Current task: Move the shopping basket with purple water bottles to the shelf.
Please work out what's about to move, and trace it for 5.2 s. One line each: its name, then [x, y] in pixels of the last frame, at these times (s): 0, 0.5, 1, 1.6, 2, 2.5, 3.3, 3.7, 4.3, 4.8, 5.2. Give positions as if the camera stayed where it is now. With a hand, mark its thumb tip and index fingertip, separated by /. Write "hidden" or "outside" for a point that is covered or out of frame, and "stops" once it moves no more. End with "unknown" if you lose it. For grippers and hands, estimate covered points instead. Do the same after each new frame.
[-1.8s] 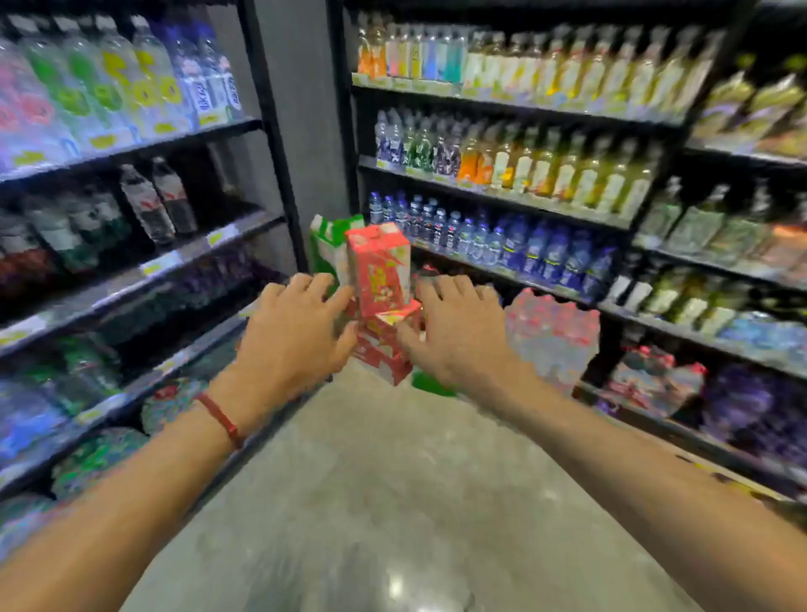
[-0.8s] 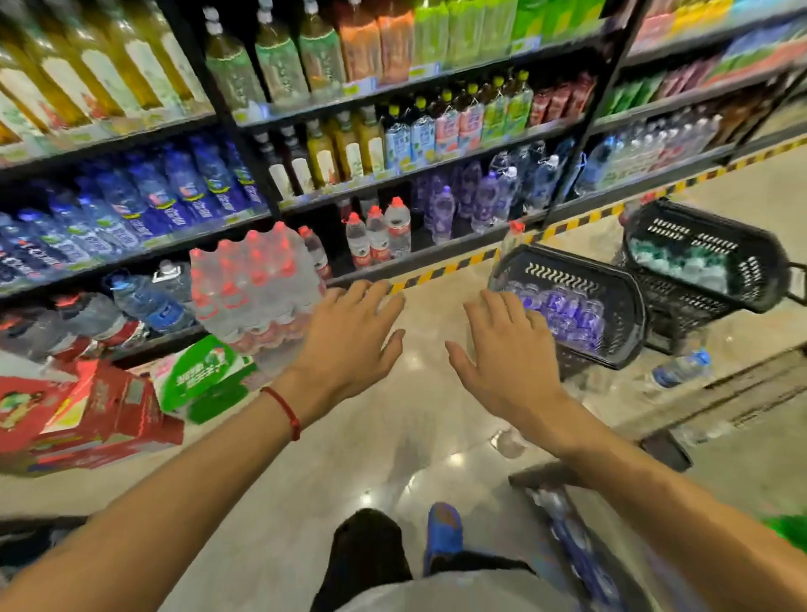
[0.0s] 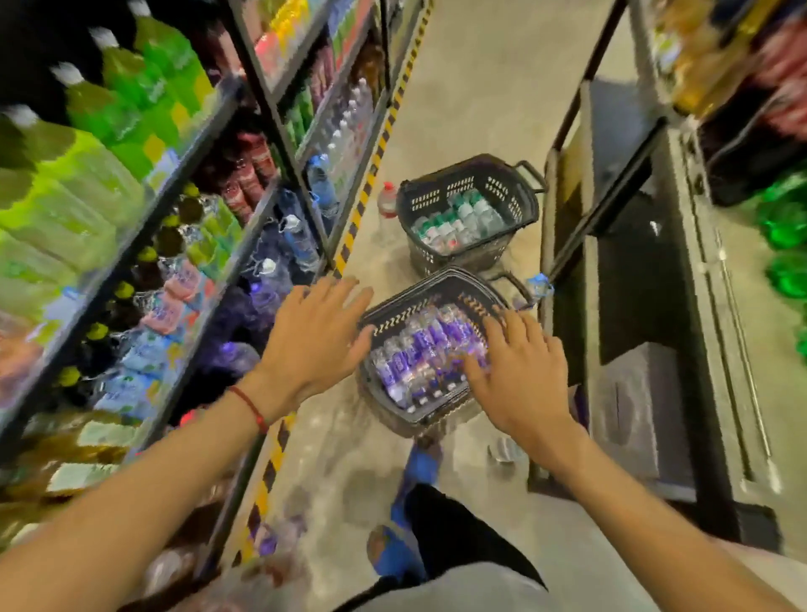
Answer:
black shopping basket with purple bottles: [431, 353] [431, 353] [431, 353] [437, 340] [438, 341] [437, 343] [393, 358] [391, 382] [394, 546] outside outside
left hand: [370, 329]/[360, 298] [415, 238]/[420, 223] [418, 243]/[425, 236] [414, 301]/[424, 282] [415, 303]/[426, 279] [415, 303]/[431, 276] [389, 295]/[423, 265] [416, 313]/[456, 291] [468, 490]/[525, 490] outside outside
right hand: [469, 356]/[492, 331] [497, 267]/[524, 266] [469, 311]/[487, 322] [460, 373]/[485, 376] [462, 376]/[492, 373] [462, 368]/[495, 374] [427, 399]/[473, 401] [420, 456]/[458, 481] outside outside outside

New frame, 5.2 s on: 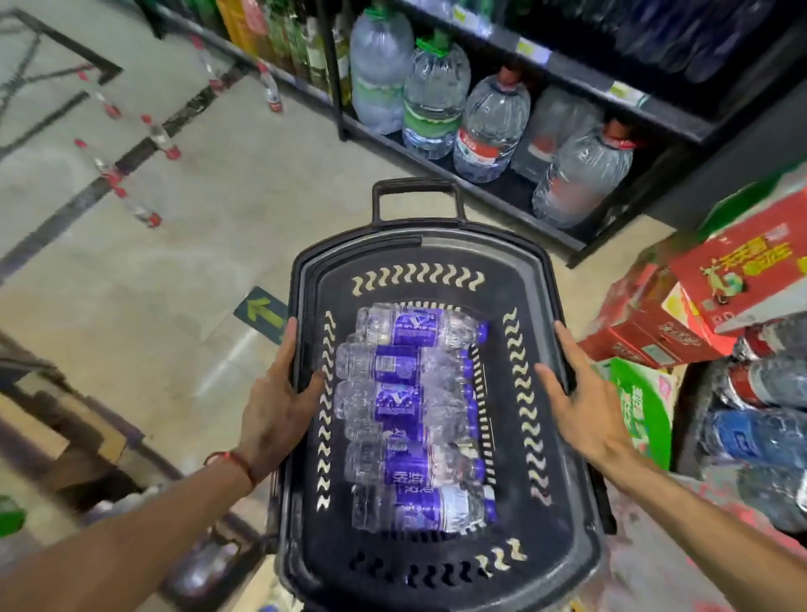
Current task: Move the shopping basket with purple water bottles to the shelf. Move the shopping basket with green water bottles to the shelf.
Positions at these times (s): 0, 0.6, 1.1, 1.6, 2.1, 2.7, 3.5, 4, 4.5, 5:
black shopping basket with purple bottles: [431, 416] [393, 216] [383, 140] [369, 149] [368, 180] [374, 182] [363, 188] [363, 188] [363, 188] hidden
left hand: [323, 372]/[290, 316] [318, 179]/[288, 145] [330, 90]/[322, 49] [337, 106]/[339, 76] [343, 141]/[345, 116] [343, 148]/[345, 120] [359, 67]/[366, 55] outside [418, 6]/[464, 22] [428, 474]/[494, 488]
right hand: [541, 364]/[562, 318] [475, 171]/[493, 135] [457, 127]/[481, 107] [425, 149]/[447, 134] [412, 186]/[432, 180] [418, 192]/[439, 186] [417, 125]/[430, 134] [392, 7]/[418, 33] [388, 103]/[411, 145] [334, 587]/outside

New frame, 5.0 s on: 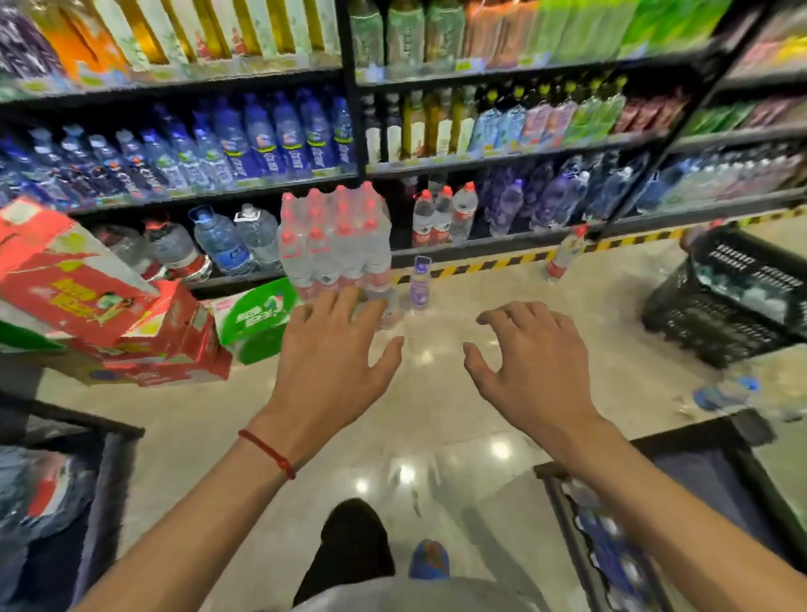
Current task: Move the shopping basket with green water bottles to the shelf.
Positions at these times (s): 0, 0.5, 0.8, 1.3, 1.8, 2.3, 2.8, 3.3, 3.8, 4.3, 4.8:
black shopping basket with green bottles: [734, 293] [734, 293] [734, 293] [734, 293] [734, 293] [734, 293] [734, 293] [734, 293] [749, 300] [749, 299] [745, 293]
left hand: [395, 339]/[375, 312] [546, 162]/[538, 153] [624, 133]/[623, 127] [767, 117]/[771, 109] outside outside outside outside [773, 258]/[804, 258] [777, 261]/outside [778, 259]/outside
right hand: [473, 344]/[485, 327] [604, 200]/[618, 206] [677, 184]/[694, 189] outside outside outside outside outside [749, 309]/[779, 323] [749, 308]/[789, 323] [753, 307]/[798, 318]

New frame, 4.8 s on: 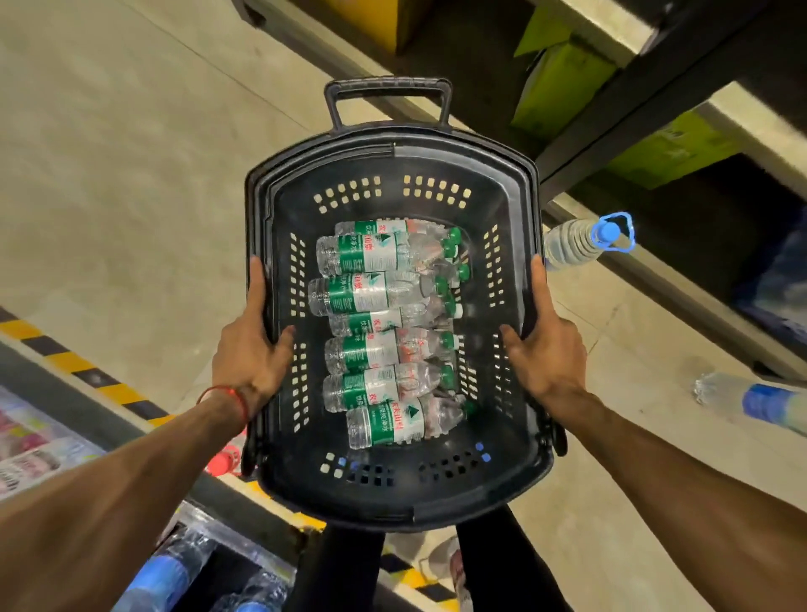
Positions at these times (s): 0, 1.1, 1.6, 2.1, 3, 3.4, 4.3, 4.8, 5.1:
black shopping basket with green bottles: [397, 326] outside outside outside outside outside outside outside outside
left hand: [292, 329]/[251, 254] outside unknown
right hand: [501, 324]/[546, 257] outside unknown

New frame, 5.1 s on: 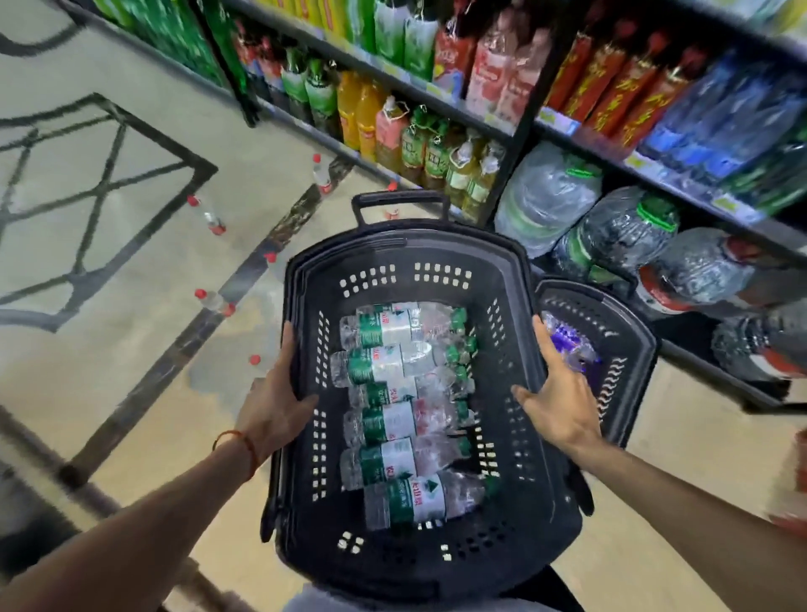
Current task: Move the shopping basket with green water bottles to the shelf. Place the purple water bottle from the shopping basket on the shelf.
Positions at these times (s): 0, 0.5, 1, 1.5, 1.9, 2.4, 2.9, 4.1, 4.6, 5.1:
black shopping basket with green bottles: [422, 410] [434, 326] [440, 302] [434, 278] [430, 283] [432, 284] [424, 285] stops
left hand: [312, 396]/[283, 316] [356, 296]/[355, 223] [386, 258]/[400, 207] [391, 246]/[404, 204] [392, 251]/[403, 214] [389, 257]/[398, 221] [395, 253]/[397, 222] [657, 337]/[672, 288] outside outside
right hand: [515, 390]/[544, 315] [516, 333]/[554, 278] [501, 324]/[543, 285] [483, 305]/[517, 277] [472, 311]/[507, 288] [471, 314]/[504, 296] [470, 309]/[488, 299] [714, 412]/[768, 388] outside outside

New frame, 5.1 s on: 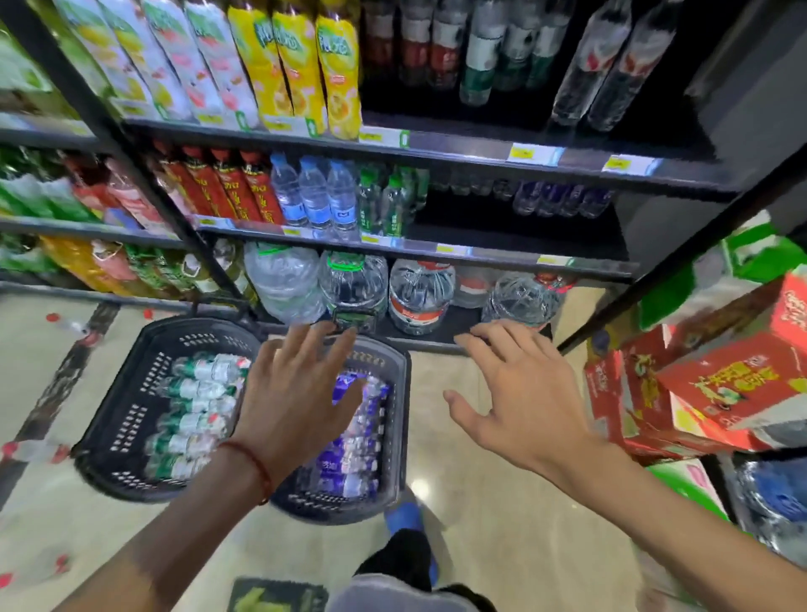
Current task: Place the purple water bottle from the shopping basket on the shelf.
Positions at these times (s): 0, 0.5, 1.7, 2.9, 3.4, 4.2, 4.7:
purple-label water bottle: [356, 386] [356, 386] [356, 386] [360, 381] [371, 372] [362, 374] [384, 357]
purple-label water bottle: [329, 422] [329, 422] [329, 422] [329, 422] [326, 420] [331, 442] [328, 412]
left hand: [359, 381]/[345, 337] [348, 349]/[315, 330] [328, 445]/[314, 434] [345, 426]/[334, 422] [335, 430]/[338, 404] [343, 445]/[324, 432] [356, 408]/[327, 407]
right hand: [451, 390]/[466, 346] [425, 330]/[417, 302] [353, 389]/[350, 378] [348, 384]/[362, 378] [363, 374]/[364, 368] [347, 378]/[358, 372] [371, 362]/[381, 353]

